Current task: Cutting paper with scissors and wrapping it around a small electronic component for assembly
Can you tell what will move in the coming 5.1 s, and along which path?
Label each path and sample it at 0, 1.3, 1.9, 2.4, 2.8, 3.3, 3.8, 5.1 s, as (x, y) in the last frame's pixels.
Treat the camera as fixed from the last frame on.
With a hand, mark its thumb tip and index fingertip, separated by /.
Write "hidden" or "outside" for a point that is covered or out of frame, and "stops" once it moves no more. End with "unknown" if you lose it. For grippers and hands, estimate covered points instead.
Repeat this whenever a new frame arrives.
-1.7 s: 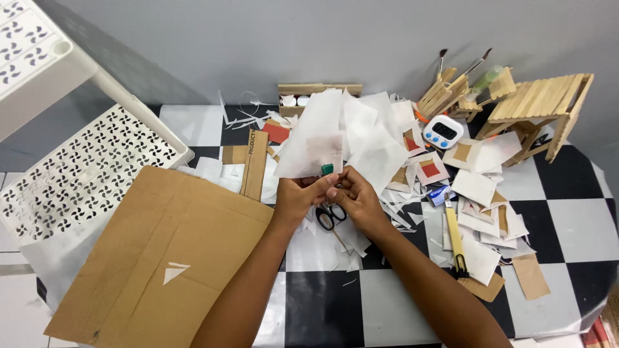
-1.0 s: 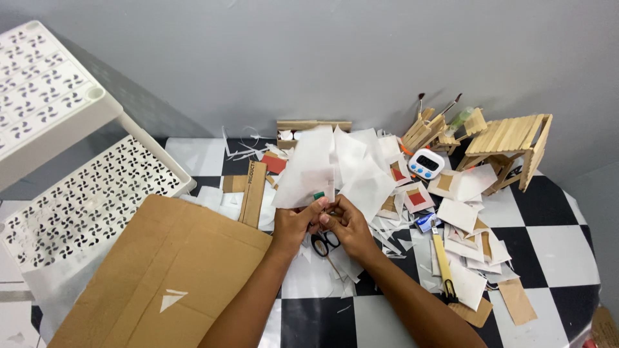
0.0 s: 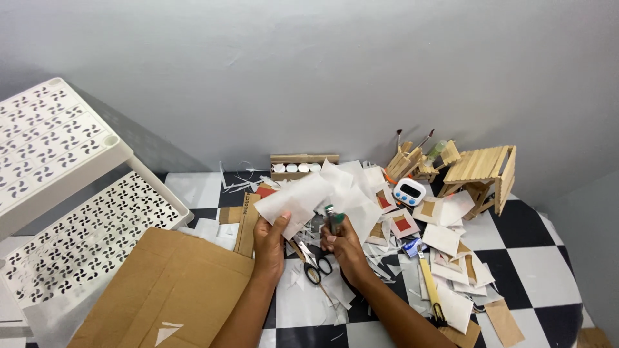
small green and silver stapler: (334, 220) (296, 287) (301, 290) stops
black-handled scissors: (311, 262) (311, 262) (304, 257) (309, 250) (306, 247) (305, 243) (303, 242) (299, 242)
folded white paper packet: (290, 201) (277, 199) (274, 201) (266, 199) (276, 202) (281, 204) (278, 203) (282, 209)
left hand: (289, 212)/(283, 203) (281, 209)/(271, 201) (280, 211)/(266, 198) (274, 210)/(261, 198) (287, 213)/(273, 203) (295, 216)/(281, 208) (284, 212)/(275, 206) (291, 215)/(284, 208)
right hand: (328, 235)/(326, 223) (291, 295)/(297, 277) (318, 270)/(318, 252) (322, 266)/(317, 239) (318, 269)/(317, 239) (317, 267)/(316, 236) (315, 261)/(313, 239) (312, 263)/(310, 239)

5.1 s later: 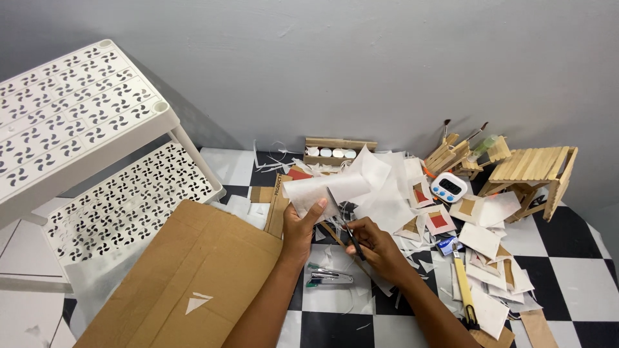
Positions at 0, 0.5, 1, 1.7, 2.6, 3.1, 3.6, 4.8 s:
black-handled scissors: (346, 227) (346, 228) (347, 229) (348, 230) (365, 213) (380, 226) (376, 221) (355, 238)
folded white paper packet: (317, 192) (315, 194) (316, 194) (316, 194) (317, 198) (343, 206) (335, 205) (316, 191)
left hand: (327, 199)/(320, 192) (320, 196)/(316, 189) (322, 197)/(317, 191) (321, 196)/(318, 189) (325, 199)/(315, 190) (339, 221)/(342, 201) (335, 207)/(333, 200) (324, 199)/(316, 191)
right hand: (342, 250)/(342, 226) (342, 250)/(341, 226) (343, 247)/(343, 225) (344, 246)/(344, 225) (364, 238)/(360, 218) (361, 223)/(381, 202) (357, 235)/(366, 211) (355, 262)/(355, 242)

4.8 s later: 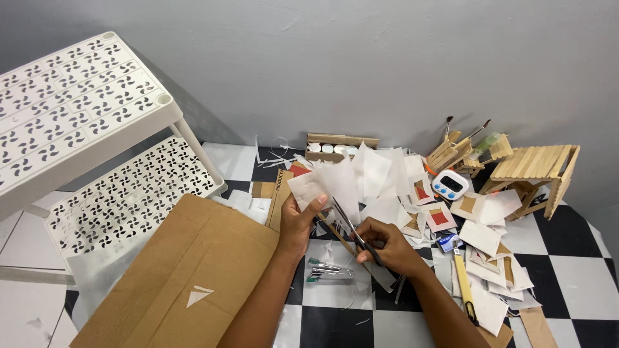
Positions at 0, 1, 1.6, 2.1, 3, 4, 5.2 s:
black-handled scissors: (356, 235) (355, 230) (355, 228) (352, 232) (352, 229) (363, 224) (362, 241)
folded white paper packet: (317, 188) (319, 192) (320, 193) (319, 197) (322, 204) (319, 201) (307, 182)
left hand: (326, 196)/(317, 187) (332, 195)/(325, 192) (334, 197)/(327, 194) (329, 197)/(325, 191) (330, 197)/(330, 197) (315, 195)/(317, 197) (313, 190)/(309, 185)
right hand: (356, 259)/(355, 238) (351, 253)/(353, 233) (350, 252)/(353, 231) (350, 253)/(352, 233) (349, 251)/(351, 231) (351, 234)/(364, 219) (322, 282)/(323, 264)

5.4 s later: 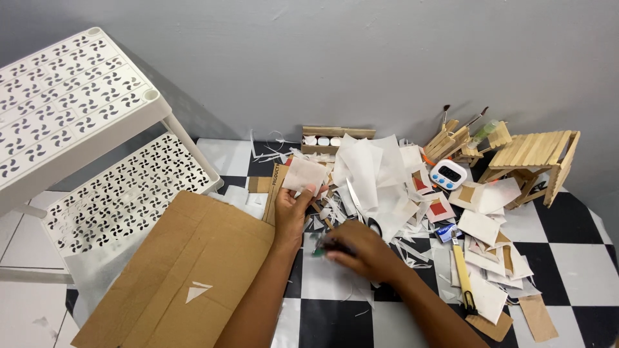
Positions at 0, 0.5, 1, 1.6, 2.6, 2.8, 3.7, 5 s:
small green and silver stapler: (331, 248) (358, 205) (352, 208) stops
folded white paper packet: (305, 176) (324, 182) (331, 184) (342, 187) (347, 192) (347, 192) (342, 194) (342, 191)
left hand: (315, 188)/(307, 179) (333, 196)/(325, 181) (335, 197)/(328, 182) (343, 203)/(335, 192) (344, 207)/(339, 195) (344, 207)/(339, 195) (354, 213)/(346, 195) (341, 199)/(337, 185)
right hand: (324, 254)/(322, 241) (358, 213)/(358, 194) (356, 216)/(353, 198) (360, 214)/(356, 203) (357, 218)/(357, 208) (357, 218)/(356, 209) (355, 218)/(352, 212) (358, 215)/(354, 207)

